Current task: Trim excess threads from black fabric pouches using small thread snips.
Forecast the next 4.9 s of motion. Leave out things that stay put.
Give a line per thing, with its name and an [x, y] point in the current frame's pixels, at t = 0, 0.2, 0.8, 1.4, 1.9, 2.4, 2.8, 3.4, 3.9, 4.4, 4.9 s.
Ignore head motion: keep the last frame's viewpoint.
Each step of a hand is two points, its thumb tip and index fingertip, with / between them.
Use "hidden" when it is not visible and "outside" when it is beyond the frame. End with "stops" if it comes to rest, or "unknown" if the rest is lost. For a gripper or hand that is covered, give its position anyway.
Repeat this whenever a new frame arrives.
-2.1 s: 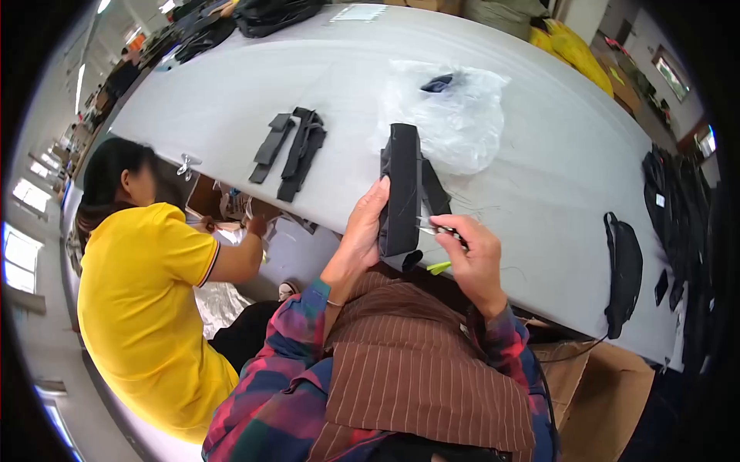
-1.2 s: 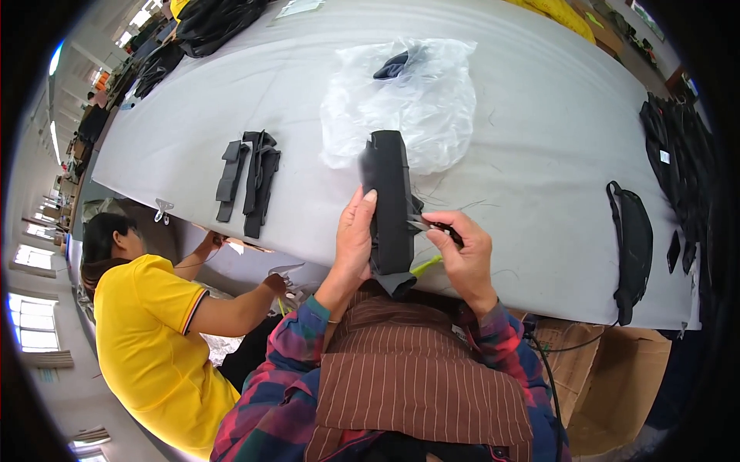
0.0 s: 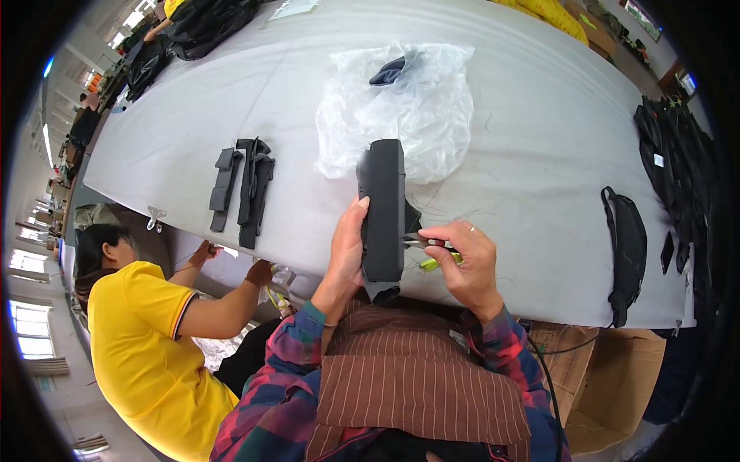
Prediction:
black fabric pouch: [384, 214] [394, 220] [406, 240] [407, 248] [405, 247] [410, 225] [399, 207] [416, 245] [447, 234] [430, 212] [460, 246]
thread snips with neon cord: [429, 241] [432, 224] [445, 200] [452, 193] [468, 203] [468, 192] [424, 242] [477, 197] [498, 177] [473, 185] [511, 265]
left hand: [362, 198]/[384, 199] [374, 204]/[392, 198] [397, 225]/[411, 211] [399, 237]/[412, 219] [397, 228]/[410, 212] [397, 228]/[414, 228] [385, 210]/[401, 201] [408, 236]/[427, 223] [402, 271]/[430, 227] [437, 246]/[420, 189] [453, 279]/[451, 256]
right hand: [429, 245]/[428, 234] [427, 230]/[428, 219] [439, 203]/[441, 192] [449, 195]/[449, 184] [439, 201]/[440, 196] [452, 190]/[460, 179] [413, 247]/[415, 232] [455, 198]/[455, 188] [484, 176]/[479, 171] [457, 197]/[474, 164] [484, 260]/[486, 254]

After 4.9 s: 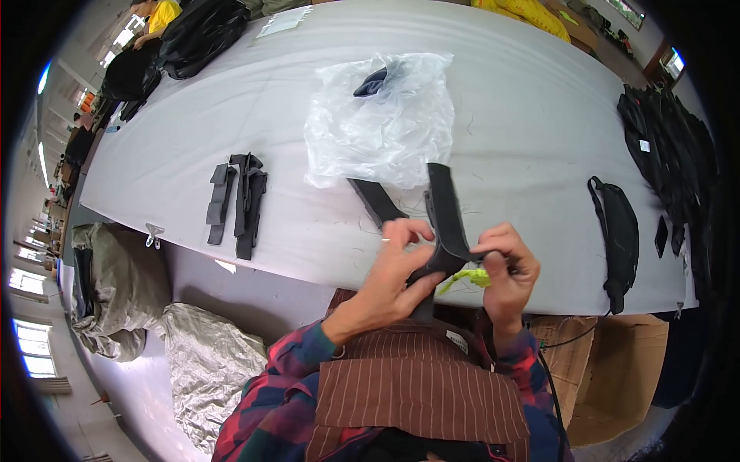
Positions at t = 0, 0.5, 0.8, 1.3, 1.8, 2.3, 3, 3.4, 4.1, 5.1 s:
black fabric pouch: [445, 243] [386, 231] [396, 229] [398, 244] [404, 238] [398, 219] [396, 215] [399, 160] [389, 201] [401, 214]
thread snips with neon cord: [495, 256] [451, 205] [432, 235] [428, 250] [445, 205] [449, 231] [428, 256] [430, 171] [430, 254] [434, 251]
translucent plastic bag: [379, 119] [379, 119] [379, 119] [379, 119] [379, 119] [379, 119] [379, 119] [371, 82] stops
left hand: [441, 275]/[438, 253] [382, 241]/[388, 222] [391, 238]/[398, 223] [388, 242]/[401, 238] [398, 249]/[403, 241] [390, 234]/[403, 216] [389, 235]/[370, 199] [387, 167]/[380, 157] [388, 214]/[390, 213] [391, 219]/[396, 213]
right hand: [468, 253]/[469, 247] [442, 202]/[445, 186] [429, 241]/[429, 225] [431, 251]/[429, 243] [444, 209]/[445, 198] [441, 235]/[444, 219] [425, 251]/[410, 237] [424, 176]/[415, 162] [411, 255]/[407, 225] [416, 256]/[421, 247]

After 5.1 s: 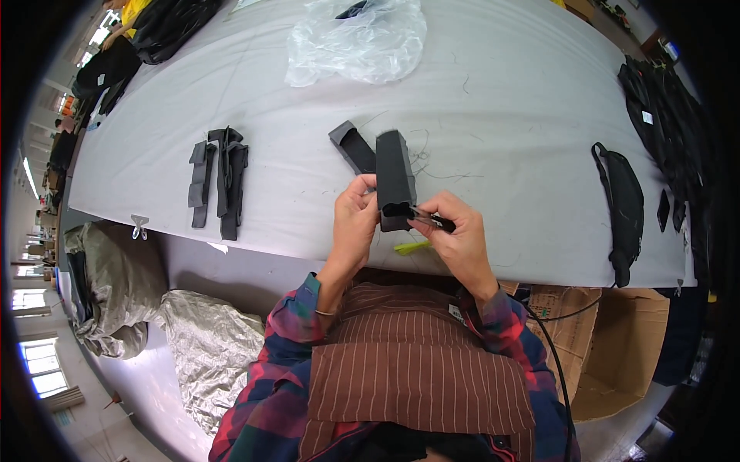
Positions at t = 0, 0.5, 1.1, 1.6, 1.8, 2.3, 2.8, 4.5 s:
black fabric pouch: [394, 179] [397, 184] [390, 178] [381, 177] [384, 179] [389, 182] [425, 226] [391, 251]
thread snips with neon cord: [432, 218] [445, 212] [426, 228] [455, 226] [450, 223] [442, 225] [492, 200] [437, 197]
left hand: [383, 185]/[389, 178] [394, 203]/[396, 201] [388, 193]/[391, 193] [374, 190]/[380, 191] [377, 192]/[383, 191] [382, 194]/[388, 193] [403, 199]/[392, 216] [396, 199]/[408, 197]
right hand: [413, 224]/[419, 215] [423, 213]/[429, 197] [416, 233]/[422, 224] [445, 225]/[447, 221] [441, 223]/[440, 219] [434, 228]/[444, 220] [459, 192]/[464, 189] [444, 200]/[443, 190]

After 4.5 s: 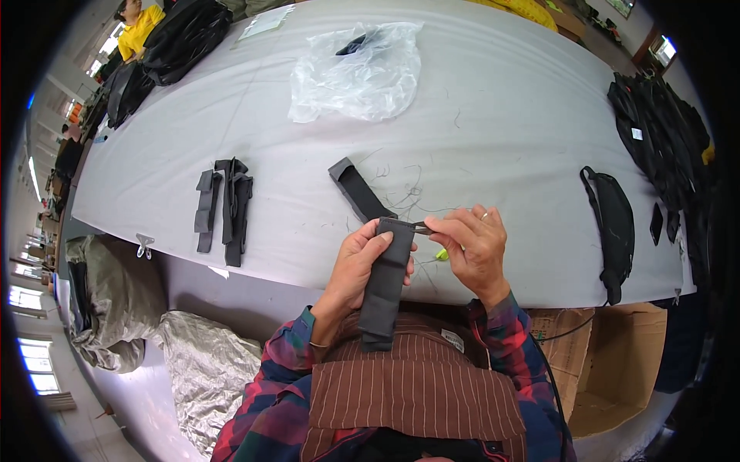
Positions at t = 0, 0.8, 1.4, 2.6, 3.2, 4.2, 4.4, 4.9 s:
black fabric pouch: [385, 281] [383, 284] [394, 283] [388, 279] [382, 288] [379, 296] stops
thread snips with neon cord: [428, 230] [429, 235] [426, 239] [396, 255] [403, 251] [406, 262] [407, 264] [403, 270]
left hand: [390, 232]/[401, 230] [390, 236]/[402, 235] [390, 225]/[406, 217] [371, 218]/[384, 218] [374, 222]/[390, 213] [395, 238]/[399, 242] stops
right hand: [434, 232]/[433, 223] [434, 238]/[431, 229] [417, 240]/[414, 229] [393, 261]/[395, 249] [400, 255]/[404, 247] [408, 268]/[409, 257] [412, 269]/[413, 258] [405, 275]/[407, 263]

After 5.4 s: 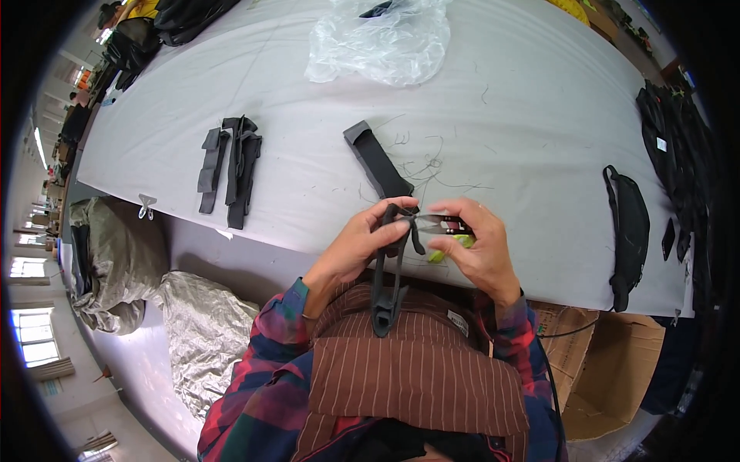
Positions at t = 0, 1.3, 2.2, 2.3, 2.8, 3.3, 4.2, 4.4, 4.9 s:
black fabric pouch: [390, 268] [400, 176] [376, 181] [370, 187] [362, 191] [360, 202] [362, 199] [363, 199] [368, 201]
thread snips with neon cord: [444, 224] [424, 256] [451, 239] [449, 236] [445, 221] [438, 218] [414, 210] [418, 212] [425, 217]
left hand: [408, 227]/[415, 208] [365, 186]/[373, 164] [356, 184]/[387, 172] [367, 180]/[385, 176] [382, 214]/[369, 183] [394, 226]/[376, 193] [390, 222]/[367, 184] [391, 222]/[370, 183] [399, 227]/[385, 192]
right hand: [429, 239]/[435, 215] [403, 260]/[416, 248] [437, 238]/[453, 235] [441, 238]/[452, 231] [445, 223]/[446, 210] [438, 223]/[441, 210] [416, 214]/[418, 206] [411, 210]/[416, 205] [411, 207]/[417, 207]

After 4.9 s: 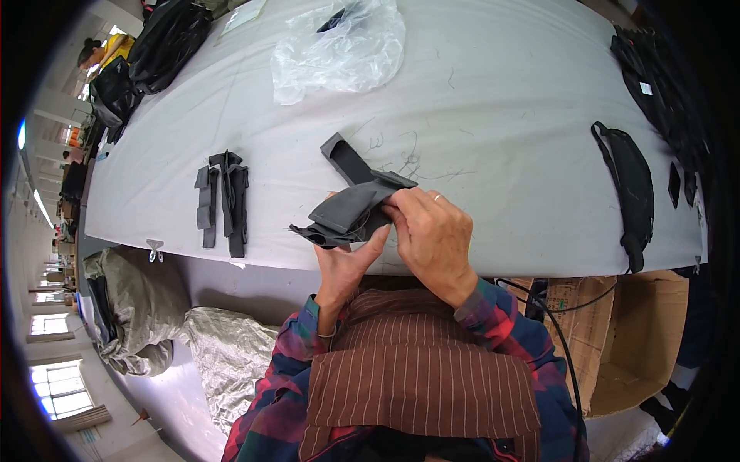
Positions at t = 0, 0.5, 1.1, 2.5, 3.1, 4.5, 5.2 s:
black fabric pouch: [350, 210] [348, 196] [391, 223] [391, 230] [396, 233] [378, 228] [424, 249]
thread snips with neon cord: [407, 216] [416, 219] [395, 179] [456, 174] [412, 258] [471, 179] [486, 222]
left hand: [385, 231]/[365, 199] [362, 196]/[355, 184] [396, 221]/[400, 203] [392, 241]/[404, 223] [384, 214]/[402, 202] [369, 207]/[385, 208] [427, 242]/[431, 218]
right hand: [392, 209]/[397, 207] [413, 220]/[412, 217] [410, 185]/[403, 167] [449, 178]/[449, 166] [424, 243]/[403, 231] [477, 183]/[462, 174] [481, 224]/[484, 211]

